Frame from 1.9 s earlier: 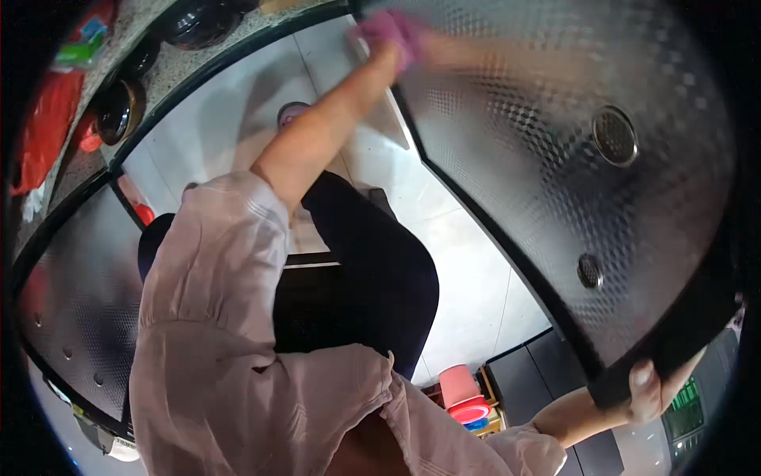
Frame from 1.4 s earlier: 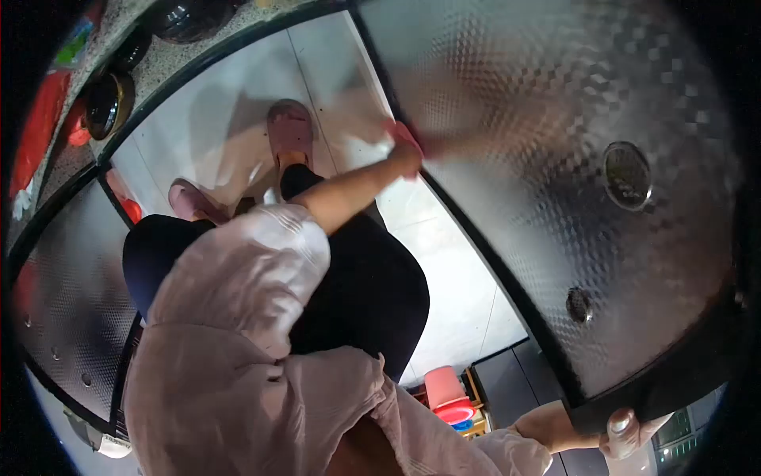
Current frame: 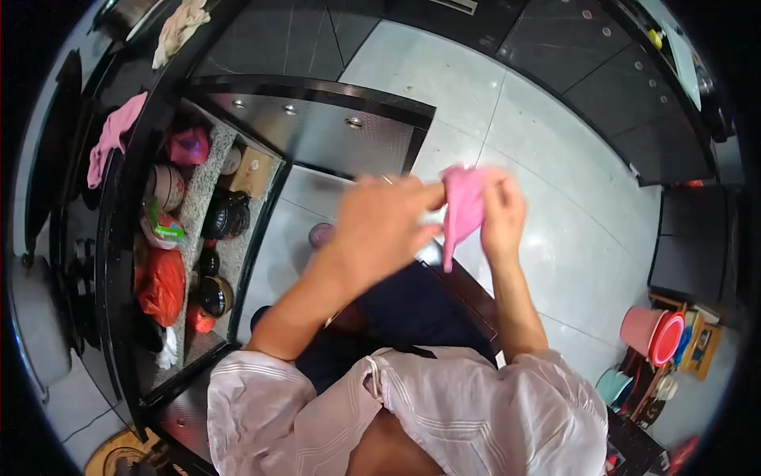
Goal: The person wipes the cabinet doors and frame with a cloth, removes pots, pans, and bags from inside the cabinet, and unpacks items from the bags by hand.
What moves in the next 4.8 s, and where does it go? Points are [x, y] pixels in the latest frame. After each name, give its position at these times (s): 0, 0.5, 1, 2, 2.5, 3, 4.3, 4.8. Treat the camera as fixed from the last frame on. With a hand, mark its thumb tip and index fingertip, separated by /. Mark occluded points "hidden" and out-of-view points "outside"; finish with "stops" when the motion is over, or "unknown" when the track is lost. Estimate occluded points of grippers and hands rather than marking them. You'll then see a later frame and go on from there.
pink cleaning cloth: [464, 205] [412, 127] [388, 143] [382, 208] [392, 210] [401, 169] [365, 169] [298, 108]
black cabinet door with vents: [321, 129] [328, 102] [345, 130] [321, 173] [323, 168] [325, 160] [336, 125] [334, 103]
left hand: [434, 226]/[435, 196] [412, 129]/[393, 101] [407, 174]/[368, 129] [330, 175]/[340, 144] [327, 167]/[341, 136] [334, 166]/[350, 141] [370, 143]/[383, 133] [400, 146]/[376, 125]
right hand: [484, 181]/[480, 174] [417, 143]/[422, 123] [383, 192]/[390, 151] [382, 196]/[383, 207] [383, 204]/[389, 208] [388, 176]/[388, 180] [353, 173]/[350, 181] [283, 108]/[265, 123]

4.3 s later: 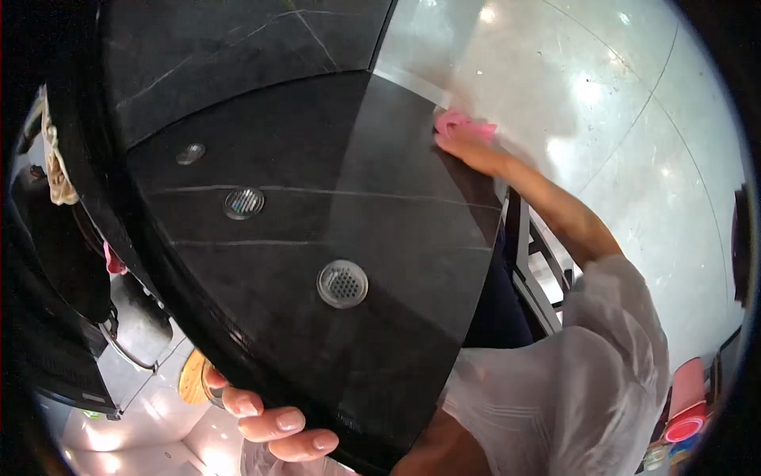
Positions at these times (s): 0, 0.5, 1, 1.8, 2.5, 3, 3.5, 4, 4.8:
pink cleaning cloth: [461, 125] [258, 155] [173, 266] [415, 391] [109, 181] [118, 269] [252, 472] [163, 255] [223, 309]
black cabinet door with vents: [321, 232] [285, 282] [288, 267] [278, 253] [248, 182] [272, 207] [282, 212] stops
left hand: [321, 445]/[342, 442] outside/[325, 439] [346, 458]/[332, 431] [324, 473]/[317, 455] [340, 441]/[280, 449] [328, 439]/[274, 457] [314, 345]/[294, 338] [303, 343]/[287, 333] [295, 310]/[288, 305]
right hand: [437, 139]/[439, 137] [218, 206]/[225, 187] [211, 351]/[184, 288] [434, 462]/[442, 421] [91, 188]/[108, 173] [129, 285]/[126, 269] outside [152, 264]/[139, 250] [216, 313]/[214, 307]

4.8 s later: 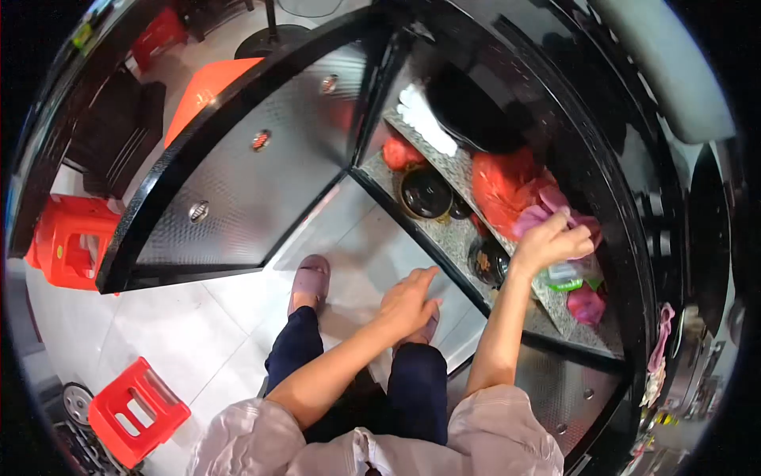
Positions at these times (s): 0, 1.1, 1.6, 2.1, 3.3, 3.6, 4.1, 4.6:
pink cleaning cloth: [549, 218] [434, 56] [480, 106] [602, 291] [556, 308] [541, 298] [392, 138] [428, 181]
left hand: [436, 300]/[434, 268] [406, 291]/[402, 262] [410, 288]/[408, 261] [429, 297]/[426, 272] [442, 314]/[443, 293] [446, 313]/[447, 291] [417, 277]/[413, 248] [409, 274]/[402, 245]
right hand: [564, 207]/[568, 220] [422, 69]/[407, 48] [446, 91]/[432, 60] [587, 287]/[591, 274] [563, 304]/[564, 299] [532, 297]/[540, 289] [412, 141]/[414, 125] [450, 184]/[453, 171]

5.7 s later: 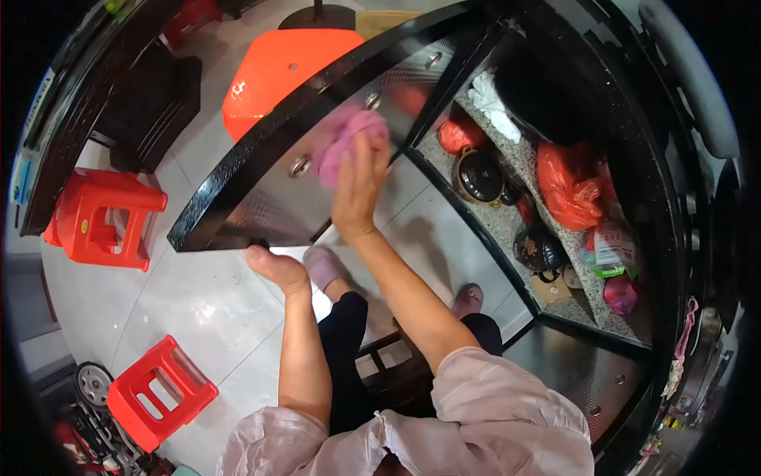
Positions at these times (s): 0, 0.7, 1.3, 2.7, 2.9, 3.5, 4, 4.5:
pink cleaning cloth: [351, 140] [451, 53] [366, 150] hidden [417, 137] [386, 171] [355, 202] [393, 158]
black cabinet door with vents: [303, 161] [318, 151] [293, 159] [279, 152] [281, 159] [280, 159] [288, 165] [283, 165]
left hand: [243, 245]/[248, 219] [253, 244]/[251, 234] [275, 222]/[274, 215] [260, 222]/[253, 219] [261, 221]/[246, 218] [261, 221]/[245, 220] [274, 215]/[256, 213] [265, 220]/[251, 216]
right hand: [338, 164]/[344, 141] [465, 38]/[470, 25] [370, 152]/[385, 133] [450, 63]/[467, 49] [402, 143]/[413, 132] [382, 172]/[388, 163] [350, 207]/[353, 200] [391, 161]/[394, 156]

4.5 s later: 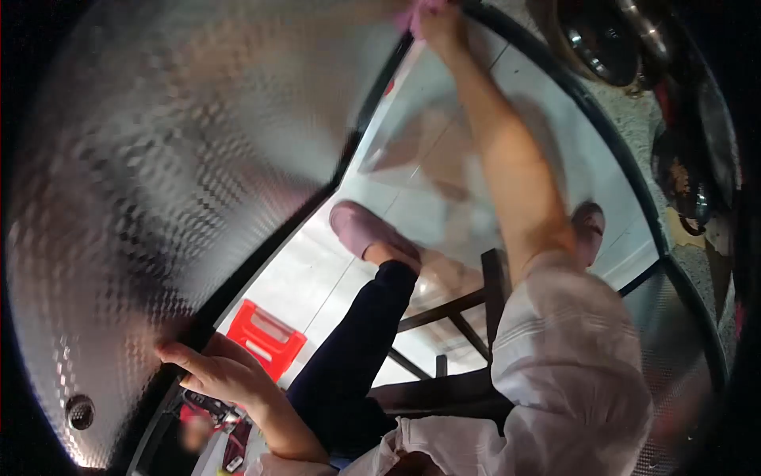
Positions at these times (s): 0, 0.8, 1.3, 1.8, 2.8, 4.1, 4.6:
pink cleaning cloth: [422, 14] [288, 264] [346, 166] [151, 264] [259, 290] hidden [112, 443]
black cabinet door with vents: [178, 167] [119, 292] [131, 252] [108, 168] [132, 268] [96, 452] hidden
left hand: [159, 346]/[158, 317] [186, 375]/[187, 341] [178, 352]/[174, 327] [164, 394]/[151, 338] [171, 405]/[164, 333] unknown
right hand: [420, 20]/[424, 9] [272, 291]/[269, 291] [327, 167]/[326, 153] [163, 307]/[134, 275] [256, 318]/[242, 302] unknown

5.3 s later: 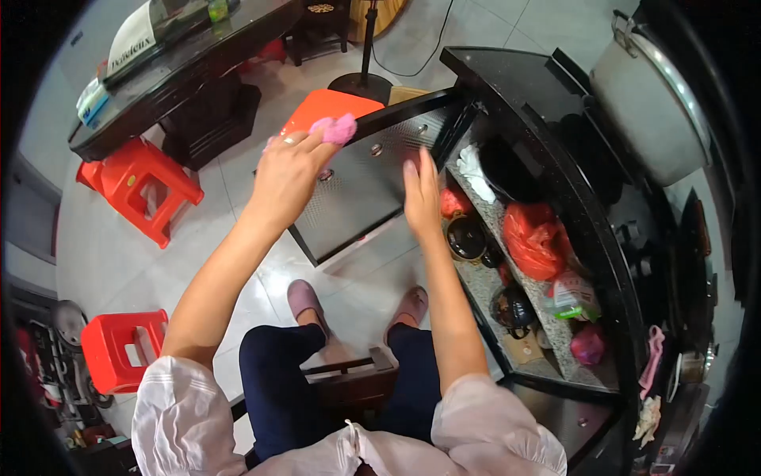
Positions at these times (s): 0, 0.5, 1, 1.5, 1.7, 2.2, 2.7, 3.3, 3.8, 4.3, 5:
pink cleaning cloth: [333, 129] [300, 152] [272, 175] [308, 251] [325, 278] [306, 257] [366, 196] [397, 200] [388, 232] [401, 219] [390, 283]
black cabinet door with vents: [357, 178] [351, 177] [346, 176] [318, 205] [346, 209] [394, 216] [383, 221] [406, 213] [427, 221] [444, 230] [450, 226]

